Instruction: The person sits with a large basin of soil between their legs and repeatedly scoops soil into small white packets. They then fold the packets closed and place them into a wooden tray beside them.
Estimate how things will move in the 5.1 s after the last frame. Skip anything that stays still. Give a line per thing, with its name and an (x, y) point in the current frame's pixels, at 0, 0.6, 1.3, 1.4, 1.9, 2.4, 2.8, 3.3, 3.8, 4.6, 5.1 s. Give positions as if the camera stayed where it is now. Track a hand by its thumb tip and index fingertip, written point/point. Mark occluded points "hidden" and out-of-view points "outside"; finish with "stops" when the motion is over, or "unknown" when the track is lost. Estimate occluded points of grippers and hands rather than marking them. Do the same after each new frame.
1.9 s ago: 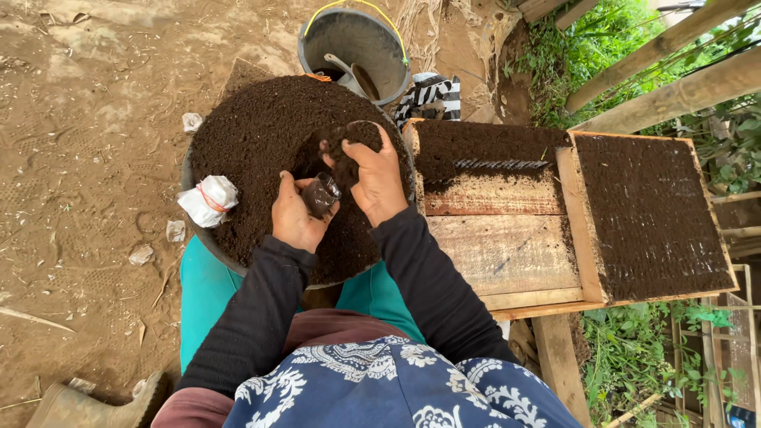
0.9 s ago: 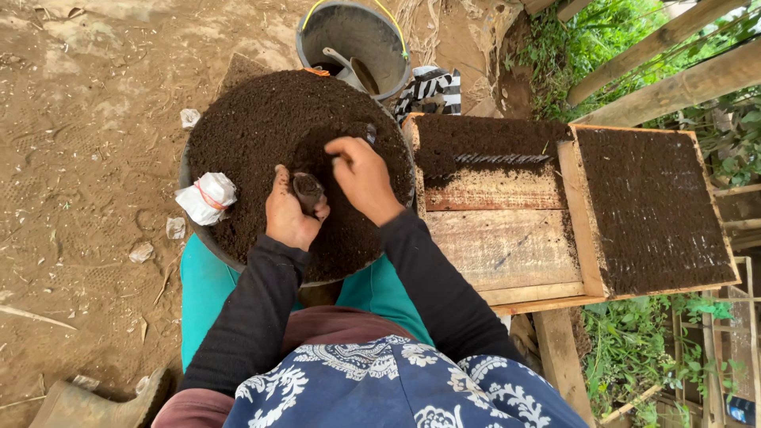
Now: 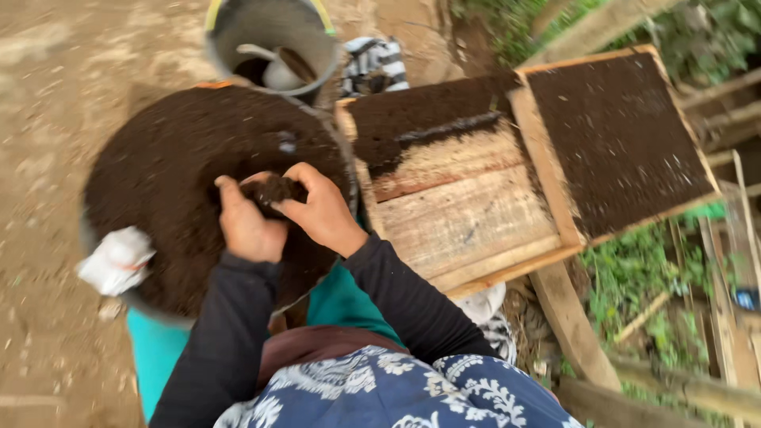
small clear plastic packet: (274, 194) (524, 102) hidden hidden hidden hidden hidden hidden hidden hidden hidden
small clear plastic packet: hidden (281, 143) (281, 143) (281, 143) (280, 156) (264, 219) (254, 234) (246, 237) (246, 250) (229, 238) (268, 231)
left hand: (222, 174)/(262, 175) (246, 192)/(243, 215) (260, 208)/(266, 212) (260, 211)/(266, 217) (226, 241)/(239, 237) (247, 232)/(255, 238) (243, 236)/(266, 237) (251, 239)/(255, 240) (249, 251)/(244, 229) (203, 239)/(211, 227) (253, 234)/(248, 216)
right hand: (277, 201)/(285, 178) (527, 107)/(536, 110) (377, 96)/(376, 103) (353, 103)/(354, 113) (288, 145)/(286, 142) (284, 198)/(281, 192) (266, 230)/(259, 231) (265, 238)/(258, 235) (262, 244)/(260, 243) (236, 189)/(243, 168) (242, 192)/(239, 165)

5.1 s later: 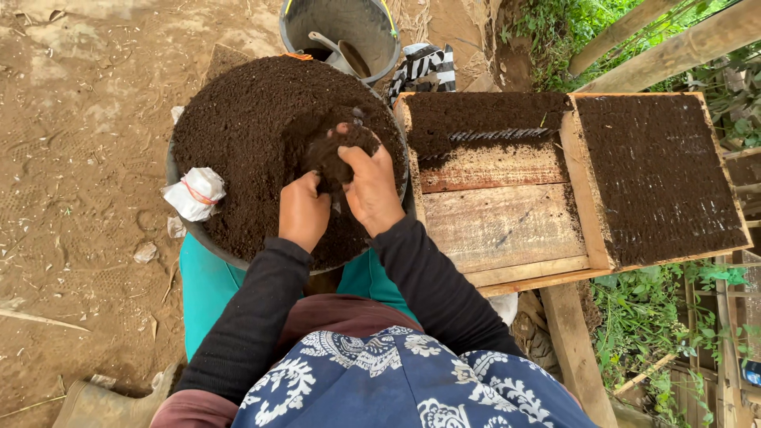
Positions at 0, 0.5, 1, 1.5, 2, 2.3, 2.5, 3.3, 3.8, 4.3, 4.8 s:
small clear plastic packet: (332, 196) (334, 185) (330, 181) (328, 178) (317, 180) (284, 174) (295, 181) (332, 161) (550, 134) (568, 120) hidden
left hand: (320, 195)/(317, 179) (316, 182)/(336, 163) (304, 164)/(310, 157) (320, 183)/(319, 164) (283, 149)/(305, 160) (261, 137)/(287, 154) (274, 144)/(283, 167) (290, 147)/(325, 150) (303, 160)/(315, 170) (327, 152)/(309, 180) (332, 159)/(341, 166)
right hand: (339, 146)/(337, 123) (366, 173)/(369, 163) (338, 157)/(341, 142) (348, 160)/(339, 151) (325, 194)/(319, 177) (310, 167)/(320, 138) (305, 191)/(298, 170) (329, 170)/(339, 151) (547, 136)/(552, 133) (564, 119)/(566, 116) (534, 74)/(542, 61)

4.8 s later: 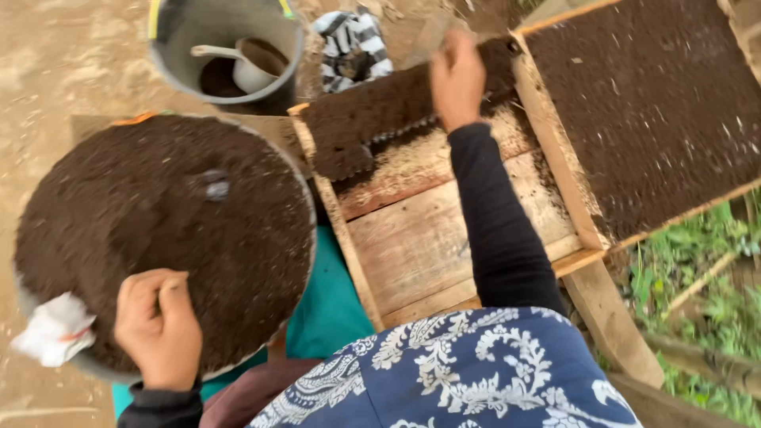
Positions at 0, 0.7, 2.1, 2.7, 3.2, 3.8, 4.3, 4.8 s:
small clear plastic packet: (216, 188) (206, 212) (142, 307) (166, 298) (209, 278) hidden hidden (180, 278)
left hand: (166, 280)/(183, 283) (152, 325)/(174, 316) (115, 306)/(112, 298) (157, 309)/(150, 280) (204, 280)/(203, 257) (81, 296)/(99, 276) (98, 303)/(112, 288) (173, 284)/(175, 252)
right hand: (438, 55)/(444, 35) (223, 203)/(228, 198) (190, 264)/(201, 238) (99, 239)/(198, 188) (141, 283)/(140, 243) (177, 344)/(166, 321) (163, 234)/(166, 212) (174, 298)/(148, 304)

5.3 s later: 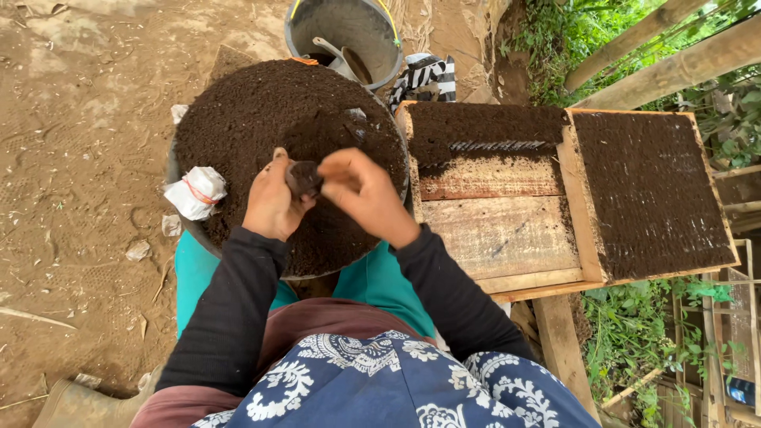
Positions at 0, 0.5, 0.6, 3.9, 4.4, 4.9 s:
right hand: (322, 188)/(320, 164) (324, 156)/(327, 138) (327, 147)/(330, 128) (452, 171)/(454, 162) (439, 166)/(446, 153) (398, 123)/(398, 134)

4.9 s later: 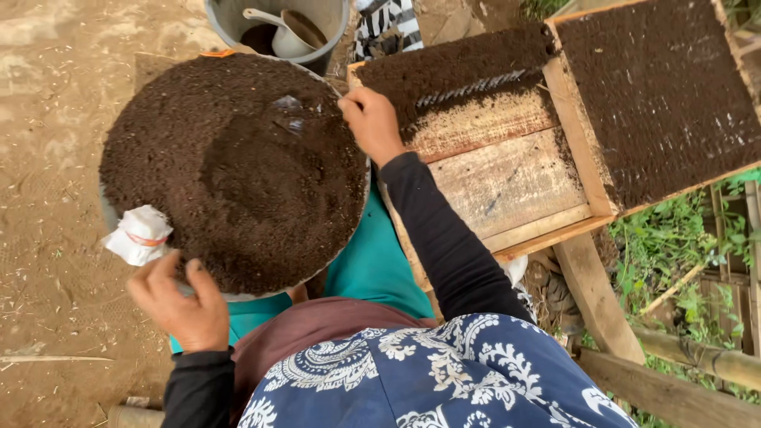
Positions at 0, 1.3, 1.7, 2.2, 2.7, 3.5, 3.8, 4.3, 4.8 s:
loose bunch of white plastic packets: hidden (276, 165) (271, 190) (262, 182) (267, 190) (258, 188) (260, 177) (272, 186) (276, 215)
left hand: (188, 260)/(173, 251) (267, 155)/(267, 160) (265, 181)/(268, 173) (260, 180)/(276, 184) (264, 190)/(277, 196) (255, 180)/(272, 179) (257, 181)/(275, 176) (250, 174)/(264, 171) (272, 203)/(277, 196)
right hand: (341, 101)/(345, 114) (292, 156)/(301, 137) (281, 186)/(275, 187) (263, 190)/(263, 202) (277, 198)/(284, 213) (263, 197)/(279, 217) (278, 191)/(278, 203) (307, 140)/(303, 137) (281, 196)/(254, 177)

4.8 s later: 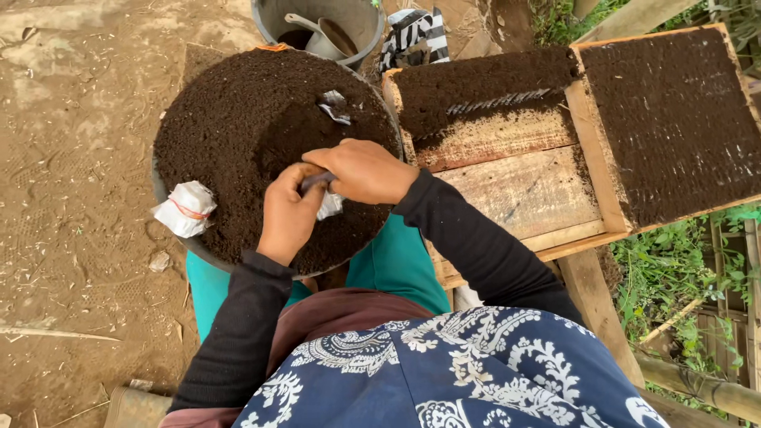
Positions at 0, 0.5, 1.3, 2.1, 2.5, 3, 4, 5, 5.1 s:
loose bunch of white plastic packets: (325, 196) (212, 29) (278, 125) stops
small clear plastic packet: hidden hidden hidden hidden (302, 109) (324, 189) (264, 196) (315, 179) (316, 181)
left hand: (323, 184)/(328, 178) (254, 184)/(262, 185) (284, 218)/(295, 217) (304, 230)/(316, 231) (296, 240)/(308, 237) (320, 198)/(328, 204) (249, 194)/(240, 176) (309, 190)/(316, 176) (311, 186)/(321, 169)
right hand: (332, 179)/(308, 160) (239, 22)/(212, 39) (293, 138)/(278, 126) (326, 104)/(320, 104) (310, 125)/(320, 126) (353, 189)/(345, 191) (313, 181)/(297, 169) (319, 152)/(313, 125) (329, 164)/(318, 147)

